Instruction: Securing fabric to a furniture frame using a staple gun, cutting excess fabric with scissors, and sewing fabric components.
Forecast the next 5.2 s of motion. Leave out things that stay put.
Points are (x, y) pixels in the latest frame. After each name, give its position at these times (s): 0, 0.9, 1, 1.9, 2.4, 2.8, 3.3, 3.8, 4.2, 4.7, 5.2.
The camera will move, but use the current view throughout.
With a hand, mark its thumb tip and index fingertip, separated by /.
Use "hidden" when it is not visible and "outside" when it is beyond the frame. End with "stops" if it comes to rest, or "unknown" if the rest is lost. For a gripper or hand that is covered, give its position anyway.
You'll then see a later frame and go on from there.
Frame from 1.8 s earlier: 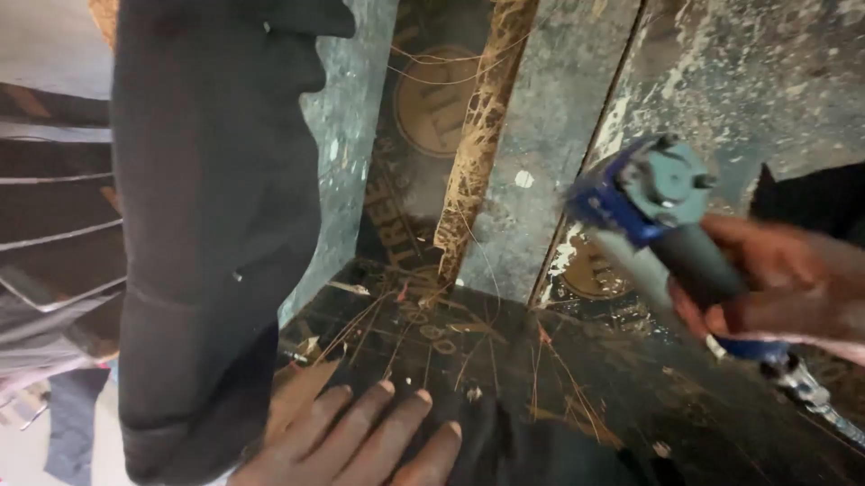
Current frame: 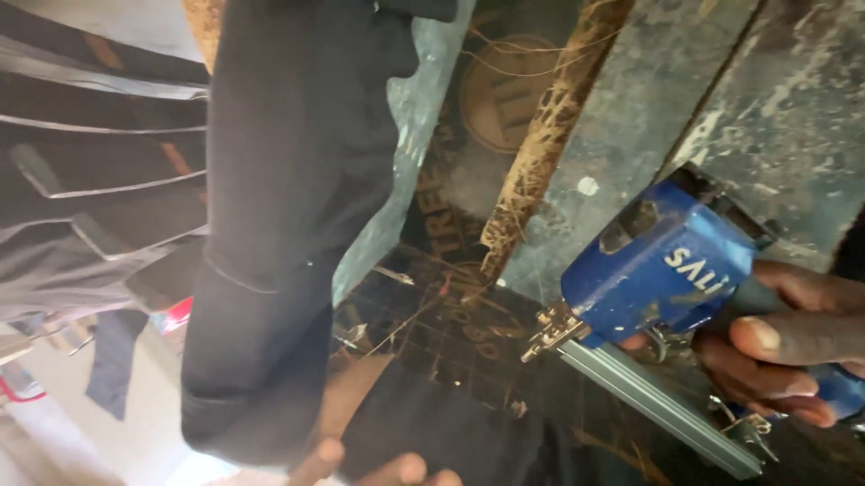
blue pneumatic staple gun: (696, 308) (562, 337) (576, 337) (772, 227) (749, 240) (721, 293) (634, 330) stops
black upholstery fabric: (277, 358) (260, 351) (249, 355) (224, 344) outside (212, 429) (197, 458) (225, 419) (192, 406) (136, 427) (132, 428)
left hand: (425, 481)/(461, 472) (388, 458)/(392, 449) (381, 470)/(392, 455) (380, 485)/(418, 458) outside (192, 450)/(162, 412) outside/(184, 468) (168, 430)/(129, 371) (104, 447)/(115, 389) (147, 453)/(117, 430) (106, 443)/(153, 437)
right hand: (719, 331)/(619, 340) (570, 340)/(544, 376) (571, 337)/(551, 379) (740, 278)/(776, 203) (737, 303)/(756, 234) (725, 284)/(730, 230) outside/(289, 375) (261, 401)/(290, 354) (245, 373)/(286, 338) (155, 466)/(144, 412) (122, 443)/(153, 422)

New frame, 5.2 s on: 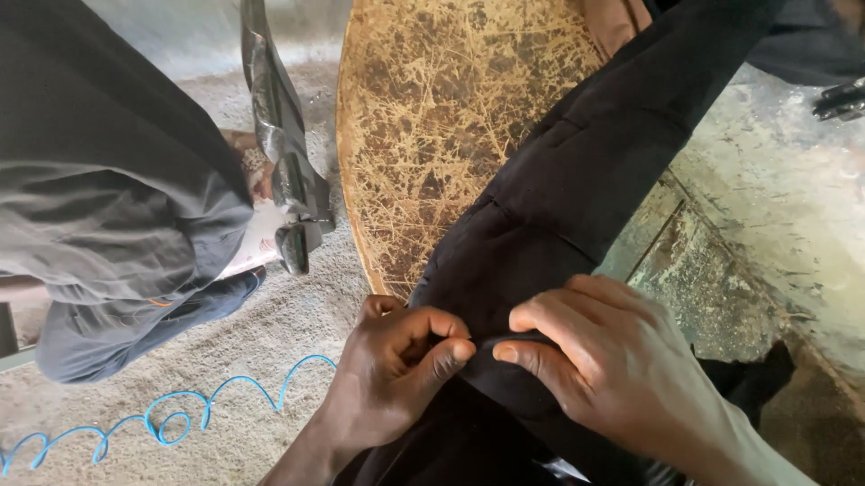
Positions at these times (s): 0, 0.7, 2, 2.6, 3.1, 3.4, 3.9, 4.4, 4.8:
black upholstery fabric: (489, 337) (511, 309) (511, 319) (496, 307) (502, 323) (522, 335) (527, 352) (521, 368) (546, 359)
left hand: (471, 345)/(462, 360) (463, 283)/(461, 287) (434, 272)/(454, 263) (399, 284)/(439, 265) (392, 289)/(408, 257) (468, 372)/(458, 315) (472, 366)/(482, 355) (477, 380)/(486, 386) (516, 376)/(521, 340)
right hand: (500, 344)/(522, 332) (538, 295)/(565, 282) (569, 300)/(555, 268) (560, 290)/(555, 270) (560, 296)/(550, 274) (568, 332)/(550, 275) (559, 369)/(551, 352) (585, 399)/(561, 394) (584, 390)/(558, 331)

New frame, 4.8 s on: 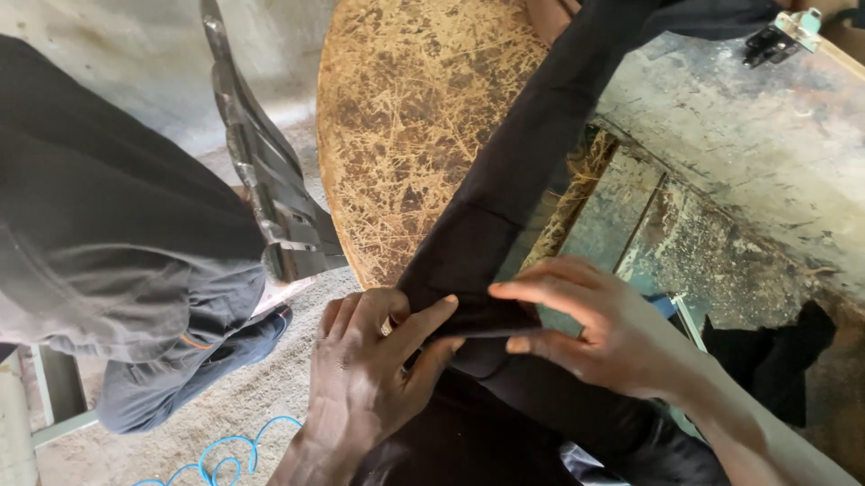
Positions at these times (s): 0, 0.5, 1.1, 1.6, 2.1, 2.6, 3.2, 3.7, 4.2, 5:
black upholstery fabric: (480, 317) (482, 313) (488, 316) (495, 321) (501, 317) (492, 295) (480, 296) (469, 294) (463, 294) (486, 288)
left hand: (455, 337)/(450, 301) (448, 334)/(455, 320) (471, 295)/(465, 297) (479, 301)/(472, 282) (467, 297)/(451, 311) (470, 258)/(454, 273) (440, 296)/(430, 291) (430, 281)/(406, 308) (419, 295)/(411, 320) (467, 269)/(450, 266)
right hand: (517, 340)/(492, 292) (522, 307)/(516, 291) (525, 324)/(532, 324) (536, 300)/(563, 351) (522, 291)/(555, 334) (517, 296)/(540, 324) (509, 301)/(500, 308) (505, 292)/(502, 307) (504, 288)/(487, 291) (506, 274)/(507, 267)

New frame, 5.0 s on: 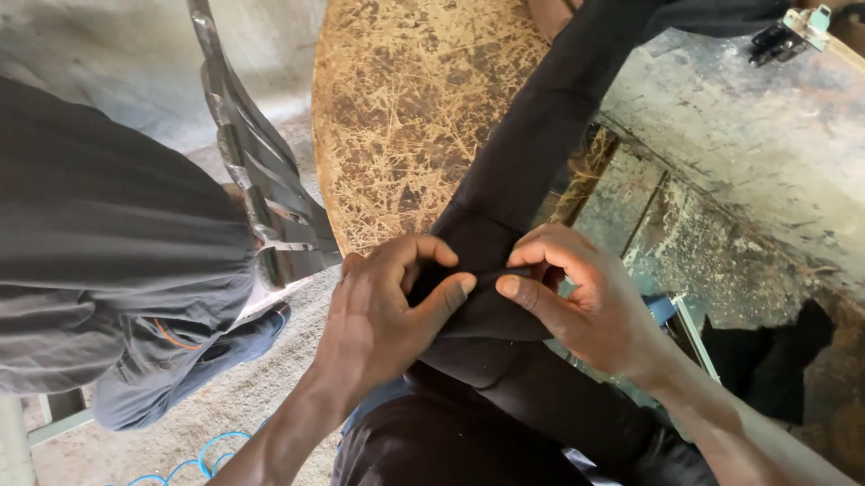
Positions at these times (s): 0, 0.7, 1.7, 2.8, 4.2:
black upholstery fabric: (487, 297) (489, 293) (486, 309) (479, 319) (487, 316)
left hand: (468, 278)/(450, 274) (470, 262)/(461, 233) (510, 299)/(480, 194) (500, 276)/(482, 195) (514, 273)/(490, 192)
right hand: (507, 283)/(508, 274) (504, 278)/(502, 290) (498, 277)/(495, 285) (507, 307)/(511, 326) (491, 299)/(492, 310)

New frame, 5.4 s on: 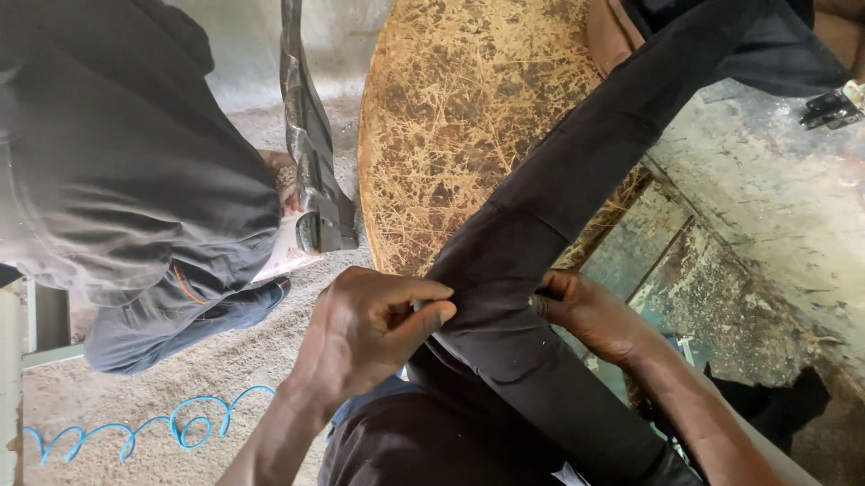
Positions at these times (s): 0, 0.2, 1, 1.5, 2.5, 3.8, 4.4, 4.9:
black upholstery fabric: (492, 308) (494, 305) (498, 301) (492, 296) (527, 298) (514, 294) (500, 303) (499, 303)
left hand: (447, 304)/(451, 298) (446, 302)/(454, 311) (462, 297)/(476, 309) (465, 272)/(470, 274) (516, 281)/(511, 286) (486, 291)/(478, 312) (459, 316)/(434, 309) (461, 318)/(447, 311)
right hand: (507, 301)/(495, 292) (504, 298)/(493, 292) (512, 301)/(500, 298) (516, 300)/(501, 295) (539, 296)/(547, 265) (549, 285)/(541, 286) (538, 280)/(530, 293) (536, 304)/(540, 269)

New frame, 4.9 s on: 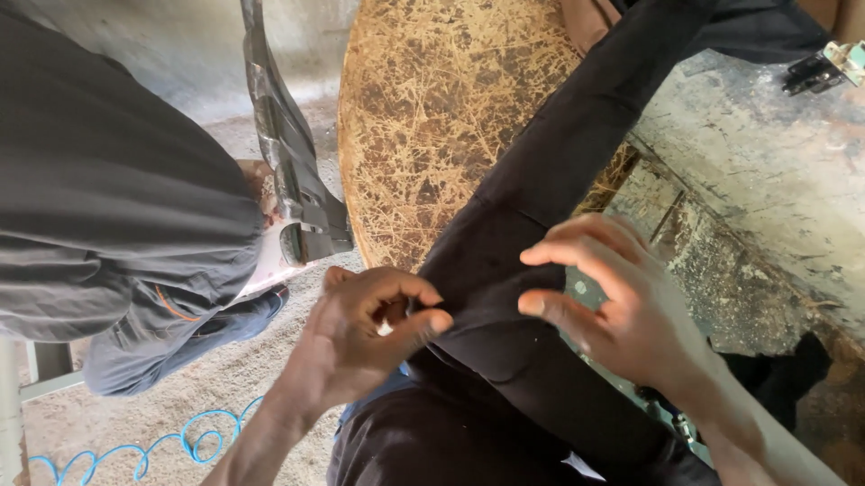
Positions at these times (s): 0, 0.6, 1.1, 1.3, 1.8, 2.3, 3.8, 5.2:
black upholstery fabric: (487, 304) (472, 315) (476, 312) (474, 308) (477, 304) (460, 294) (516, 278) (521, 275)
left hand: (449, 323)/(436, 315) (452, 319)/(452, 316) (450, 310)/(451, 317) (452, 303)/(447, 313) (452, 297)/(451, 259) (408, 272)/(436, 246) (489, 278)/(486, 261) (533, 285)/(510, 212)
right hand: (524, 303)/(526, 266) (484, 332)/(499, 315) (491, 299)/(504, 312) (491, 293)/(507, 297) (491, 312)/(517, 301) (489, 281)/(511, 278) (527, 281)/(536, 246) (522, 290)/(521, 298)

